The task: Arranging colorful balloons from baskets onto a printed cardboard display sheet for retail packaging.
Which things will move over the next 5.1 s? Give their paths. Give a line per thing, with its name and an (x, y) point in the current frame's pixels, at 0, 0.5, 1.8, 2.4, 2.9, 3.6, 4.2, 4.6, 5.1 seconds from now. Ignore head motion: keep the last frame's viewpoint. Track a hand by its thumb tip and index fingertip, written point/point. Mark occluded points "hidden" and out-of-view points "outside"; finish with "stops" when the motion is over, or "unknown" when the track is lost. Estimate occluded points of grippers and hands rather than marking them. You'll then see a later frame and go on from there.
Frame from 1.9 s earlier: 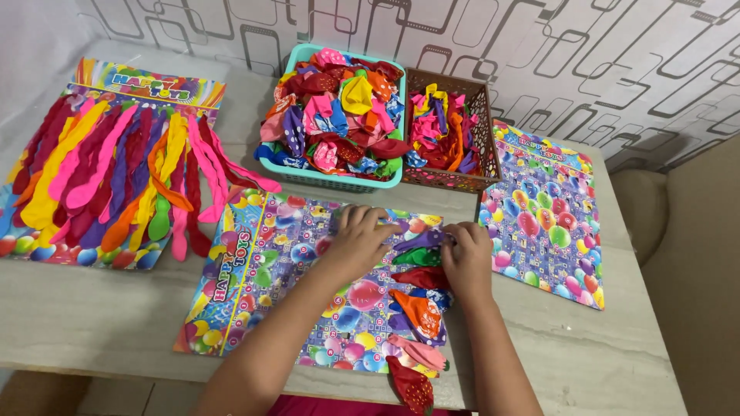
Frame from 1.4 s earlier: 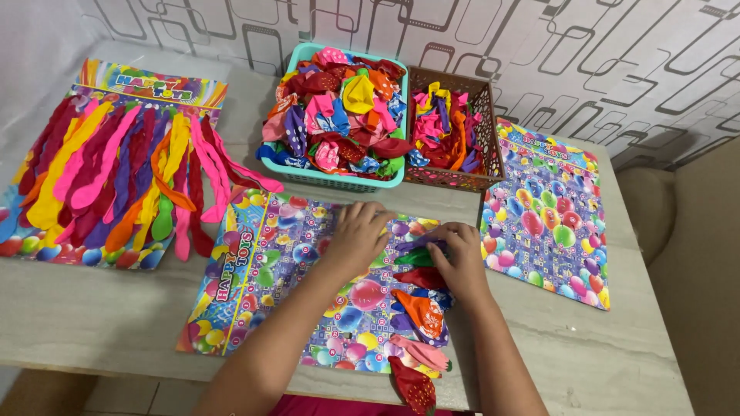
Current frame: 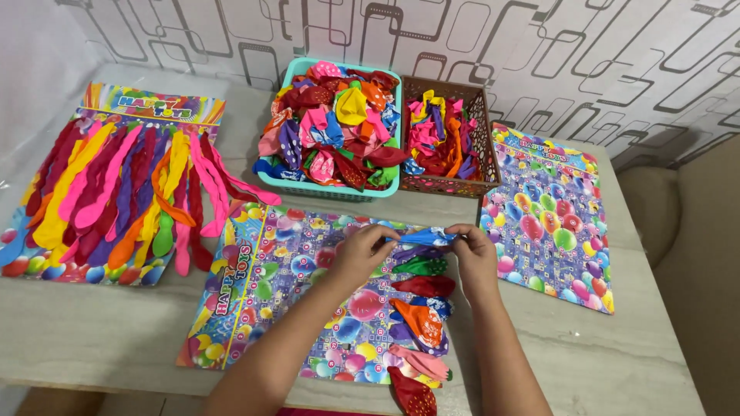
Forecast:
blue balloon with white print: (425, 238) (407, 252) hidden hidden hidden hidden hidden hidden hidden
left hand: (394, 245)/(397, 239) (404, 264)/(414, 243) (383, 235)/(388, 214) (379, 224)/(374, 212) (379, 222)/(379, 221) stops
right hand: (456, 245)/(448, 233) (408, 262)/(408, 245) (417, 246)/(416, 241) (402, 245)/(402, 242) (403, 248)/(401, 248) (404, 253)/(401, 249) (400, 250)/(398, 246) (397, 250)/(399, 248) (397, 255)/(397, 250)

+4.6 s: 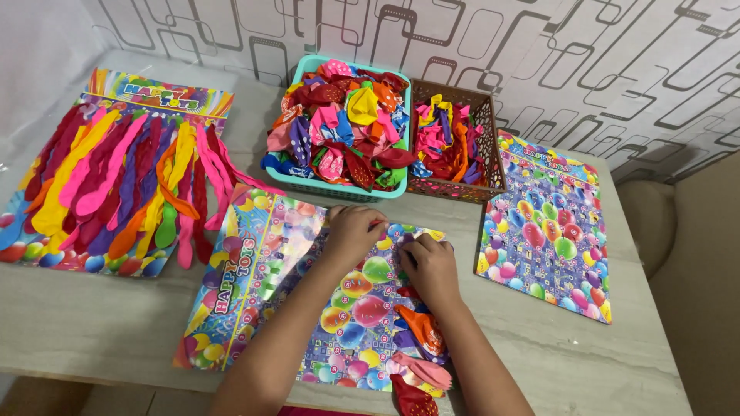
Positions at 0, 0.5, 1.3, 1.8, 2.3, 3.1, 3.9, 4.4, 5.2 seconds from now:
blue balloon with white print: hidden hidden hidden hidden hidden (430, 244) (412, 248) stops
dark red patterned balloon: hidden hidden hidden hidden hidden hidden (359, 174) (364, 167) (424, 247)
left hand: (386, 225)/(386, 223) (387, 225)/(387, 223) (385, 224)/(385, 221) (387, 225)/(386, 222) (384, 222)/(384, 220) (375, 224)/(379, 214) (349, 182)/(359, 172) (341, 153)/(339, 150) (426, 254)/(428, 232)
right hand: (402, 252)/(404, 251) (402, 258)/(402, 252) (405, 250)/(403, 245) (401, 248)/(404, 246) (408, 253)/(406, 246) (456, 242)/(451, 230) (420, 212)/(410, 207) (369, 166)/(373, 163) (433, 251)/(431, 225)

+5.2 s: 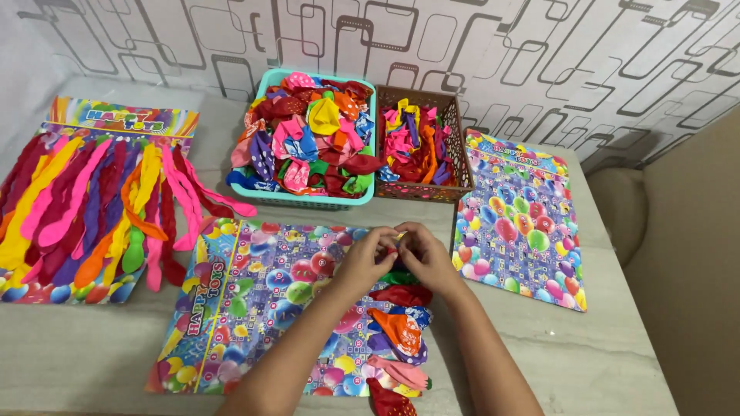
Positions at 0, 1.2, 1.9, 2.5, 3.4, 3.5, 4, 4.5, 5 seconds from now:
dark red patterned balloon: (392, 250) hidden hidden hidden hidden hidden (388, 241) (405, 238) (404, 248)
left hand: (396, 256)/(397, 234) (384, 243)/(364, 210) (367, 232)/(361, 226) (369, 230)/(365, 228) (370, 230)/(367, 229) (370, 230)/(367, 229) (364, 230)/(363, 227) (383, 271)/(387, 243) (376, 380)/(382, 341)
right hand: (403, 252)/(399, 227) (394, 245)/(393, 242) (380, 238)/(379, 235) (381, 243)/(380, 243) (379, 241)/(380, 239) (379, 240)/(379, 240) (402, 246)/(399, 238) (429, 240)/(428, 234) (401, 412)/(400, 403)

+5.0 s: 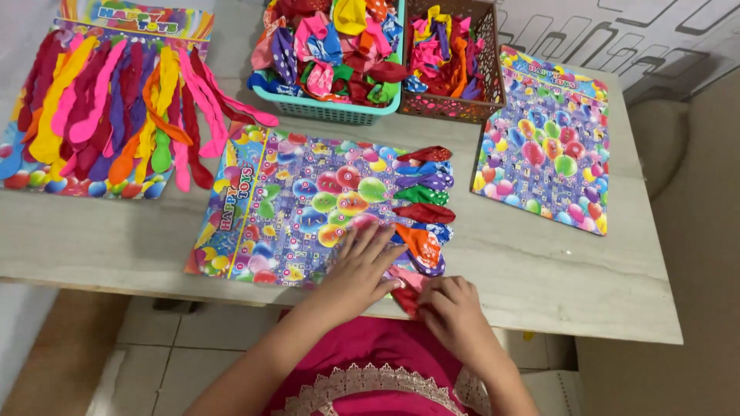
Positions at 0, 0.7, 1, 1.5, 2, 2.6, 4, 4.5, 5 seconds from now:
Happy Toys printed display card with patterned balloons: (320, 209) (320, 209) (320, 209) (320, 209) (320, 209) (325, 198) (320, 200) (318, 197) (319, 177)
red balloon with gold dots: (408, 299) (428, 317) (438, 293) (430, 313) stops
orange balloon with white print: (421, 244) (427, 229) (430, 233) (411, 229) hidden hidden hidden hidden hidden
left hand: (398, 281)/(404, 248) (407, 310)/(421, 303) (413, 302)/(428, 274) (417, 292)/(428, 275) (392, 314)/(391, 279) (382, 273)/(368, 251) (363, 314)/(367, 324) (251, 192)/(240, 195) (247, 156)/(261, 135)
right hand: (419, 310)/(420, 302) (449, 246)/(443, 226) (454, 247)/(442, 229) (422, 238)/(416, 230) (406, 229)/(403, 223) (404, 219)/(402, 216) (399, 221)/(398, 218) stops

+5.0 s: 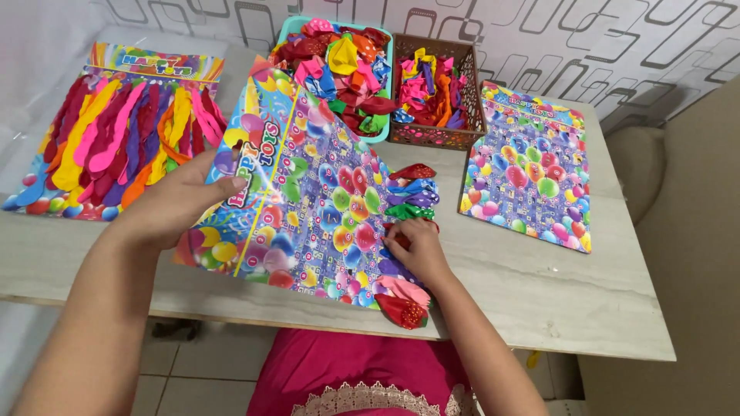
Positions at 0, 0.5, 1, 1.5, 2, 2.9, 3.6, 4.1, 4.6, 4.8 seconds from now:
Happy Toys printed display card with patterned balloons: (310, 200) (309, 201) (296, 210) (305, 207) (313, 198) (294, 231) (332, 243) stops
dark red patterned balloon: (414, 172) (414, 172) (414, 172) (414, 172) (414, 172) (414, 172) (414, 172) (422, 179) (433, 176) (433, 176)
purple polka-dot balloon: (417, 199) (417, 199) (417, 199) (417, 199) (417, 199) (417, 199) (417, 199) (417, 199) (445, 193) (447, 193)
left hand: (242, 180)/(255, 162) (241, 174)/(252, 159) (218, 181)/(230, 166) (233, 190)/(246, 169) (262, 172)/(277, 148) (211, 220)/(207, 204) (248, 249)/(230, 220) (387, 244)/(384, 214) (432, 221)/(424, 189) (430, 211)/(429, 194)
right hand: (385, 240)/(389, 240) (383, 243)/(382, 239) (385, 249)/(373, 243) (376, 248)/(374, 244) (365, 247)/(369, 240) (381, 304)/(375, 267) (447, 223)/(447, 217) (436, 181)/(432, 172) (451, 210)/(449, 196) (445, 205)/(449, 189)

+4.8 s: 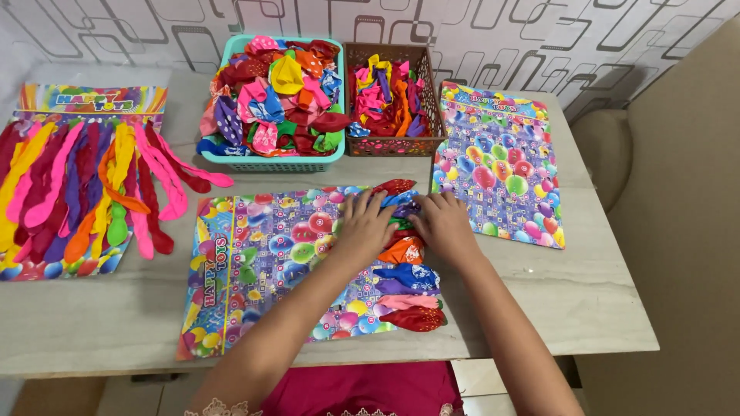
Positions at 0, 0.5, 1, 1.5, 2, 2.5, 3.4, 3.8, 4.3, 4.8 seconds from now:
pink balloon with white print: (264, 138) (264, 138) (264, 138) (264, 138) (263, 141) (317, 176) (331, 207) (333, 208) (328, 212) (322, 215)
left hand: (396, 226)/(393, 207) (395, 223)/(404, 210) (409, 328)/(417, 281) (387, 312)/(395, 273) (273, 156)/(256, 143) (323, 198)/(321, 189) (328, 213)/(331, 207) (330, 212)/(333, 205) (324, 210)/(327, 210) (320, 209)/(326, 213)
right hand: (412, 217)/(414, 199) (416, 239)/(417, 227) (430, 317)/(423, 294) (422, 301)/(420, 284) (334, 210)/(332, 205) (326, 181)/(317, 177) (326, 212)/(322, 194) (326, 212)/(324, 197) (333, 213)/(328, 208) (322, 214)/(320, 211)

